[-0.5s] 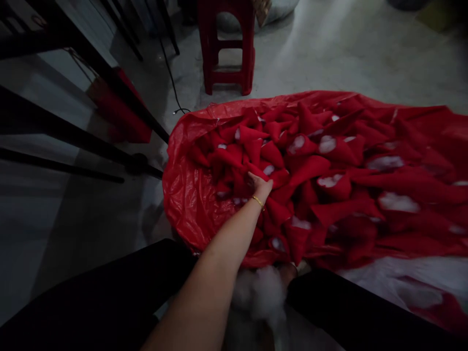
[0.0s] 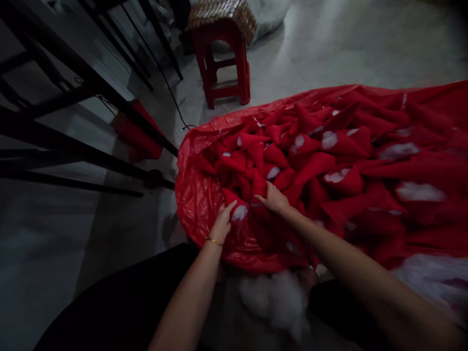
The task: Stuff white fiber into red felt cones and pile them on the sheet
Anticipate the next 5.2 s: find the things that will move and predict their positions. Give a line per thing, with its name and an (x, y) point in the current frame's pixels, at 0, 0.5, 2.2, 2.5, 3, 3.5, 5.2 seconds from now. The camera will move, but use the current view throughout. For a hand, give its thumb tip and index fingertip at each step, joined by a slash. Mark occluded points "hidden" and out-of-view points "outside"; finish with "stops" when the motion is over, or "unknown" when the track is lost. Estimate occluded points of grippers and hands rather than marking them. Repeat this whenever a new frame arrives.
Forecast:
red felt cone: (234, 206) (249, 227) hidden (278, 212) (260, 222) (438, 279) (274, 303)
red felt cone: (259, 185) (270, 224) (312, 231) (297, 220) (305, 246) (359, 270) (274, 238)
left hand: (238, 201)/(235, 198) (254, 220)/(260, 218) (289, 216)/(300, 208) (273, 218)/(277, 206) (272, 229)/(262, 218) (442, 280)/(413, 255) (284, 311)/(284, 293)
right hand: (256, 195)/(263, 184) (267, 224)/(265, 222) (350, 264)/(350, 248) (294, 227)/(296, 221) (300, 253)/(296, 251) (332, 273)/(325, 256) (281, 280)/(284, 281)

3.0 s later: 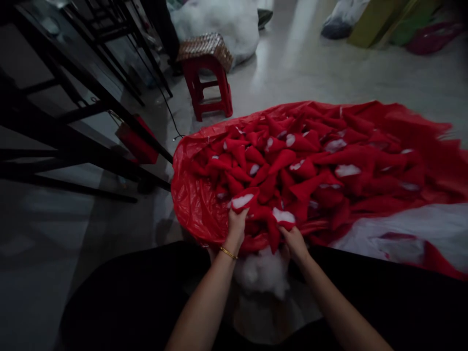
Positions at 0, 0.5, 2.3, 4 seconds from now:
red felt cone: (244, 202) (332, 202) (260, 267) (251, 247)
red felt cone: (280, 220) (316, 229) (257, 220) (257, 220)
left hand: (253, 205)/(245, 199) (328, 198)/(325, 196) (266, 267)/(267, 257) (243, 236)/(250, 235)
right hand: (276, 224)/(274, 225) (296, 231)/(293, 224) (265, 250)/(267, 252) (265, 263)/(256, 249)

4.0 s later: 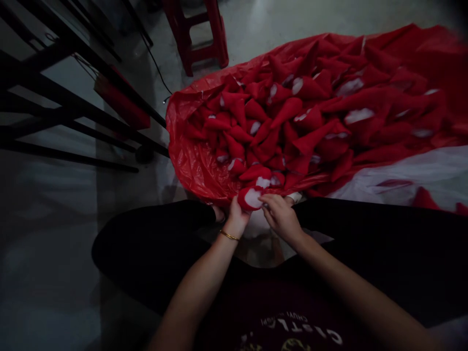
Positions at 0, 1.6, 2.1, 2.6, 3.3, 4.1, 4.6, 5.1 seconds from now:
red felt cone: (250, 198) (259, 201) (261, 204) (263, 208) (260, 196) (257, 195) (258, 194) (251, 193)
left hand: (243, 190)/(249, 189) (268, 202)/(263, 193) unknown
right hand: (263, 209)/(255, 198) (257, 221)/(253, 213) unknown

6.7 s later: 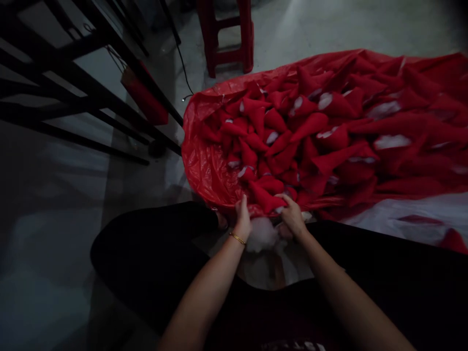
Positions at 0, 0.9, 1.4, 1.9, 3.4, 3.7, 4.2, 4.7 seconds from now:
red felt cone: (267, 200) (261, 216) (260, 224) (258, 233) (267, 219) (271, 224) (270, 215) (260, 215)
left hand: (247, 195)/(249, 197) (263, 202)/(264, 202) (263, 210)/(262, 211) (264, 222)/(263, 222) unknown
right hand: (274, 207)/(271, 197) (258, 234)/(253, 224) unknown

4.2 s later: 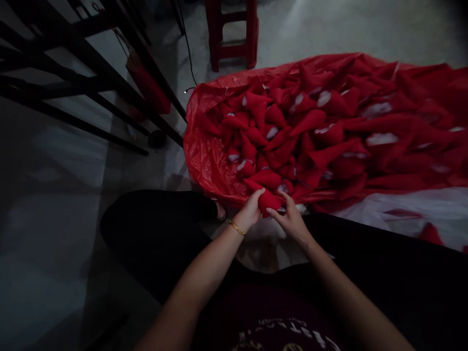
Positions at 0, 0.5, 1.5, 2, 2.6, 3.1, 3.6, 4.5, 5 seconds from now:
red felt cone: (269, 202) (260, 202) (265, 204) (249, 199) (265, 212) (256, 207) (261, 202) (266, 196) (264, 200)
tuft of white fiber: hidden hidden hidden hidden hidden (292, 199) (279, 198) (279, 195) hidden
left hand: (265, 187)/(268, 189) (257, 186)/(259, 187) (266, 192)/(267, 194) (249, 189)/(243, 194) (270, 216)/(270, 212) (257, 194)/(264, 198) (258, 189)/(267, 189) (262, 189)/(265, 186) (265, 189)/(273, 187)
right hand: (270, 210)/(278, 194) (273, 214)/(268, 204) (266, 209)/(267, 200) (286, 205)/(285, 200) (267, 205)/(268, 207) (294, 206)/(300, 194) (277, 200)/(276, 195) (277, 202)/(277, 195) (268, 212)/(262, 200)

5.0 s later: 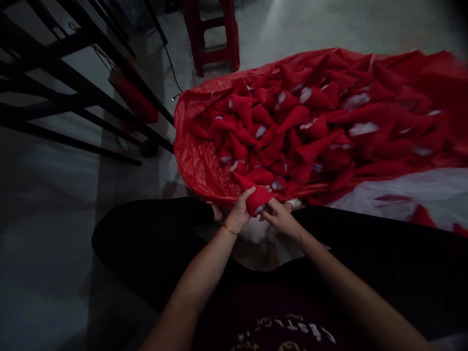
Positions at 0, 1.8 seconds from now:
right hand: (261, 211)/(255, 200) (257, 208)/(263, 190)

